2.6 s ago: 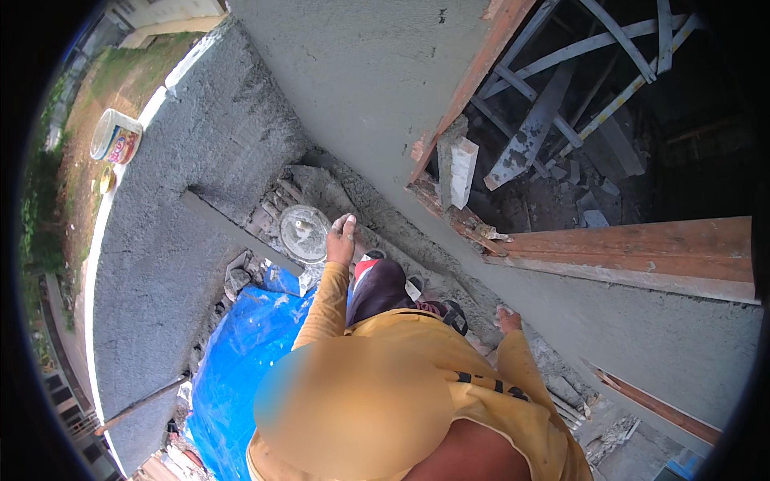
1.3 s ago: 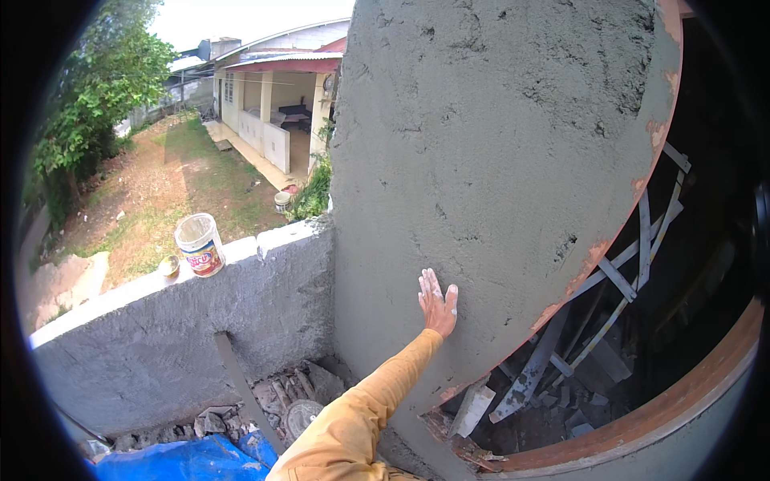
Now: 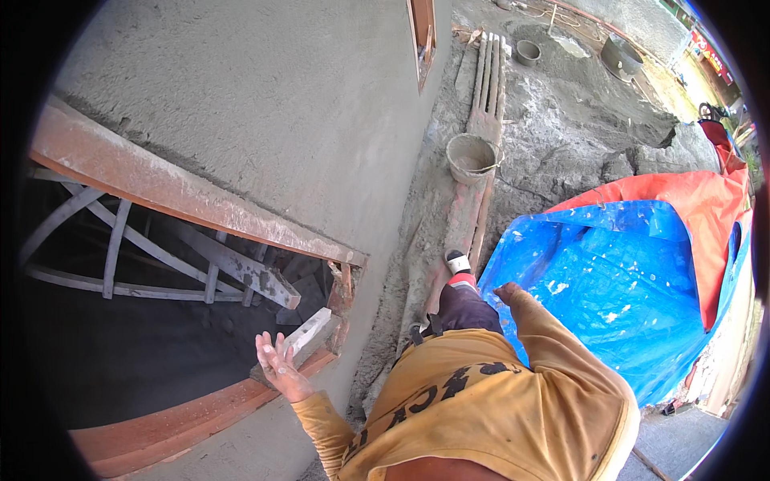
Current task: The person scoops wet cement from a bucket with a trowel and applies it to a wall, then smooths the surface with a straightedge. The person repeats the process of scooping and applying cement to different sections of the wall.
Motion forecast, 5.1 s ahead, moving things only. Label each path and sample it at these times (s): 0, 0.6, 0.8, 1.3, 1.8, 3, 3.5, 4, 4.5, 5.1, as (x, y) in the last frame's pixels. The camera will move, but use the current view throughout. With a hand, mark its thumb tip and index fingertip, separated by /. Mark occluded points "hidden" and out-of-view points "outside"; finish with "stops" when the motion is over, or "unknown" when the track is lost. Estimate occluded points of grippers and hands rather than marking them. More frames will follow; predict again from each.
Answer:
cement-coated bucket with yellowish handle: (472, 158) (472, 158) (472, 158) (472, 158) (472, 158) (484, 147) (473, 142) (411, 217) (453, 313) (526, 356)
left hand: (269, 346)/(265, 330) (222, 287)/(213, 277) (231, 287)/(215, 298) (227, 281)/(216, 297) (310, 230)/(291, 240) (447, 215)/(445, 226) (412, 237)/(414, 246) (437, 211)/(427, 214) (449, 316)/(459, 310) (529, 377)/(533, 359)
right hand: (498, 290)/(506, 292) (501, 179)/(506, 185) (503, 169)/(506, 174) (502, 202)/(508, 208) (500, 168)/(505, 174) (484, 135)/(486, 148) (459, 123)/(466, 137) (408, 206)/(424, 214) (395, 248)/(404, 251) (391, 331)/(393, 321)

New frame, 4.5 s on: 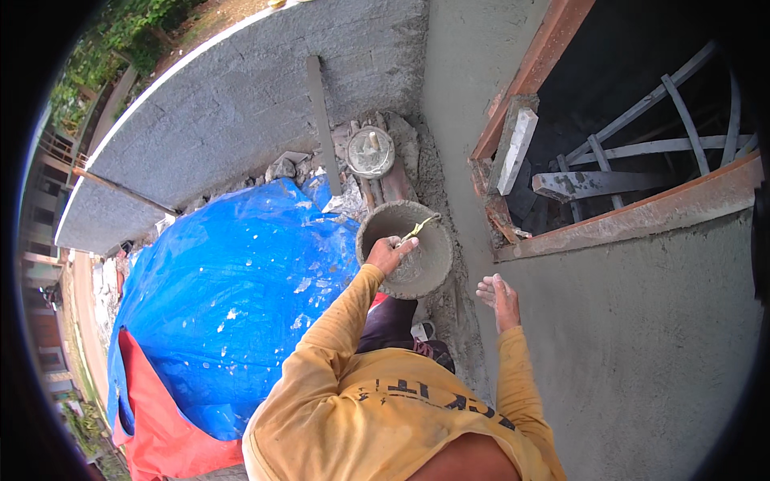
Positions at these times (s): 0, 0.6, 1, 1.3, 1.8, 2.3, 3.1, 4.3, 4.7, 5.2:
cement-coated bucket with yellowish handle: (405, 249) (305, 233) (296, 242) (294, 248) (322, 219) (345, 201) (354, 213) (334, 262) (333, 180) (349, 145)
cement bucket with white handle: (371, 153) (371, 153) (371, 153) (371, 153) (371, 153) (371, 153) (371, 153) (362, 126) (357, 107) (354, 105)
trowel with wooden handle: (372, 143) (372, 143) (372, 143) (372, 143) (372, 143) (372, 143) (394, 144) (351, 119) (349, 101) (344, 100)
left hand: (415, 243)/(405, 254) (296, 224)/(302, 242) (277, 252)/(289, 266) (273, 257)/(288, 269) (312, 237)/(325, 245) (348, 204)/(359, 212) (358, 224)/(366, 229) (314, 279)/(340, 283) (326, 185)/(340, 188) (357, 134)/(368, 139)
right hand: (498, 277)/(484, 280) (450, 203)/(452, 213) (420, 165)/(427, 174) (398, 152)/(407, 157) (387, 135)/(396, 136) (380, 149)/(379, 139) (407, 149)/(415, 142) (366, 114)/(372, 113) (365, 100)/(368, 97) (362, 92)/(355, 86)

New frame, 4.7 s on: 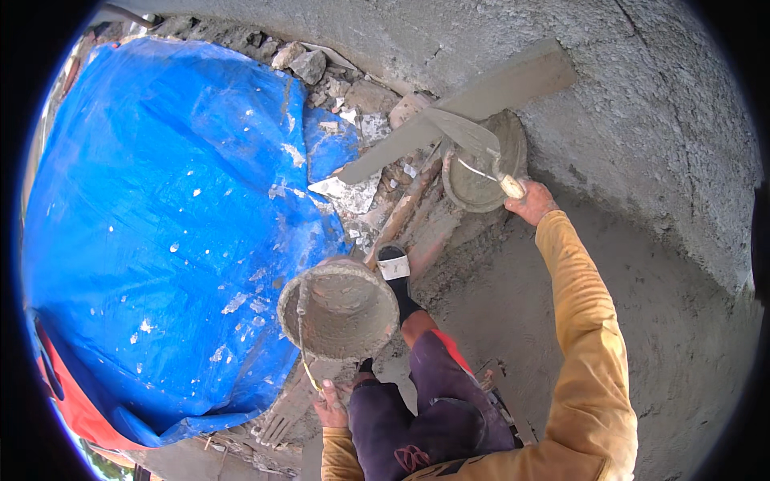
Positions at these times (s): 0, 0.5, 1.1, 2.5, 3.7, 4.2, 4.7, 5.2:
cement-coated bucket with yellowish handle: (339, 311) (409, 250) (404, 241) (418, 231) (416, 227) (416, 231) (412, 229) (411, 225)
trowel with wooden handle: (485, 152) (483, 145) (515, 208) (491, 220) (433, 237) (497, 173) (514, 177) (473, 186)
left hand: (323, 381)/(339, 398) (431, 292)/(436, 307) (341, 250)/(351, 246) (369, 210)/(378, 213) (364, 201)/(370, 200) (370, 203)/(376, 204) (362, 201)/(370, 203) (358, 198)/(364, 197)
right hand: (507, 205)/(514, 189) (518, 182)/(522, 160) (514, 245)/(528, 232) (496, 262)/(509, 246) (454, 274)/(463, 254) (506, 195)/(509, 186) (516, 211)/(532, 200) (472, 190)/(474, 185)

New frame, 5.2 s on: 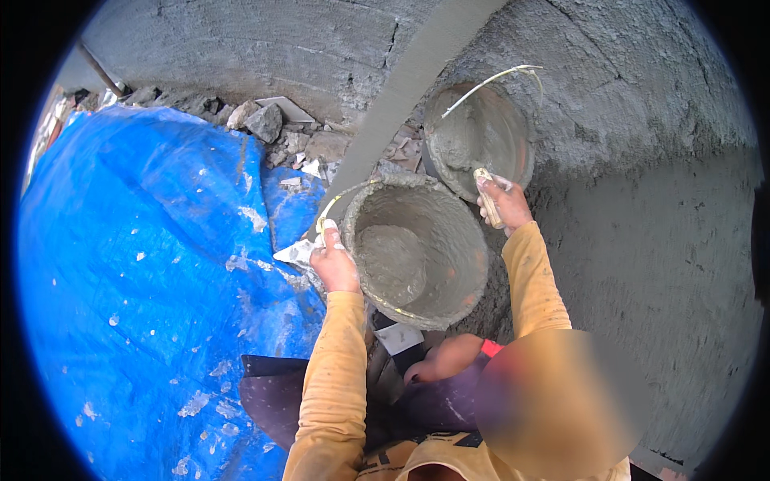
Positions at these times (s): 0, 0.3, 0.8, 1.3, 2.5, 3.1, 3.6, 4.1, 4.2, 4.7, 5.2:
cement-coated bucket with yellowish handle: (413, 251) (414, 250) (413, 252) (416, 254) (418, 261) (418, 264) (415, 263) (418, 265) (419, 265) (420, 265) (411, 267)
trowel with wooden handle: (480, 183) (503, 149) (444, 250) (501, 174) (427, 247) (448, 306) (431, 294) (440, 263) (429, 238) (437, 288) (438, 236)
left hand: (328, 223)/(337, 226) (327, 217)/(341, 228) (327, 214)/(340, 227) (333, 214)/(343, 219) (349, 217)/(358, 222) (350, 219)/(360, 229) (344, 222)/(352, 224) (347, 222)/(354, 227) (348, 220)/(355, 225) (344, 224)/(351, 231) (331, 233)/(340, 243)
right hand: (482, 181)/(480, 182) (516, 184)/(513, 175) (495, 293)/(498, 263) (508, 188)/(519, 174) (466, 272)/(453, 256) (480, 316)/(474, 296) (486, 307)/(470, 287) (494, 284)/(485, 262) (469, 263)/(459, 243) (473, 304)/(468, 291) (482, 270)/(474, 251)

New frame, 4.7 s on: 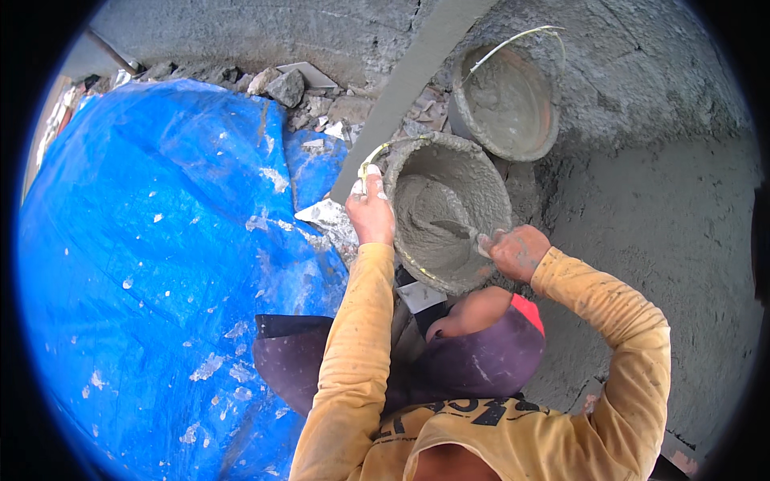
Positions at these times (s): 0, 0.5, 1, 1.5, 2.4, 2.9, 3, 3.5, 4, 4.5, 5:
cement-coated bucket with yellowish handle: (448, 213) (437, 216) (437, 226) (414, 331) hidden hidden hidden hidden hidden hidden hidden
trowel with wooden handle: (466, 234) (468, 181) (462, 213) (476, 325) hidden hidden hidden hidden hidden hidden hidden
left hand: (372, 170)/(378, 178) (358, 179)/(366, 192) (360, 213)/(371, 233) (236, 386)/(286, 354) unknown
right hand: (500, 256)/(494, 243) (509, 221)/(501, 203) (490, 253)/(488, 226) (511, 353)/(510, 321) unknown

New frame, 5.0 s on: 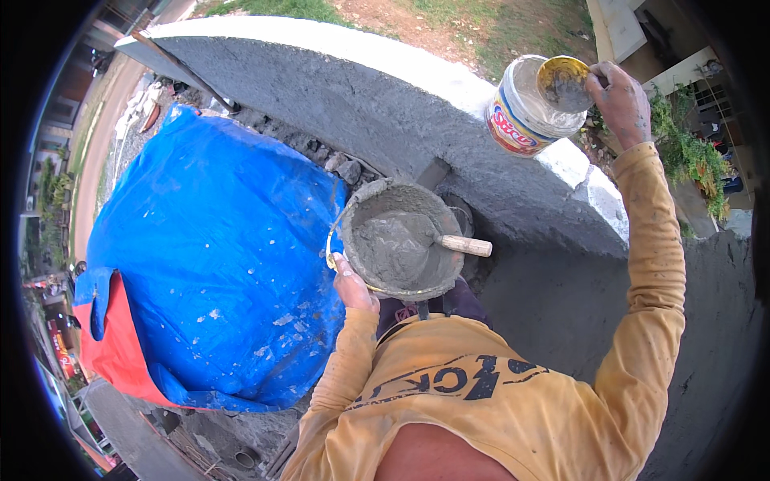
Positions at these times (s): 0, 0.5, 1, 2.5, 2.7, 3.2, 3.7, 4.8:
cement-coated bucket with yellowish handle: (401, 238) (382, 274) (343, 314) (303, 375) (308, 376) (303, 365) (308, 365) (302, 381)
trowel with wooden handle: (445, 240) (445, 240) (399, 270) (335, 343) (345, 352) (311, 327) (323, 326) (339, 368)
left hand: (336, 254)/(354, 244) (335, 287)/(359, 295) (308, 343)/(329, 337) (287, 405)/(288, 391) (290, 407)/(293, 394) (283, 397)/(287, 384) (286, 400)/(292, 385) (273, 395)/(284, 387)
right hand: (591, 79)/(595, 75) (521, 175)/(520, 171) (407, 287)/(412, 274) (335, 368)/(334, 352) (335, 382)/(338, 366) (319, 354)/(312, 338) (334, 353)/(331, 337) (330, 404)/(329, 385)

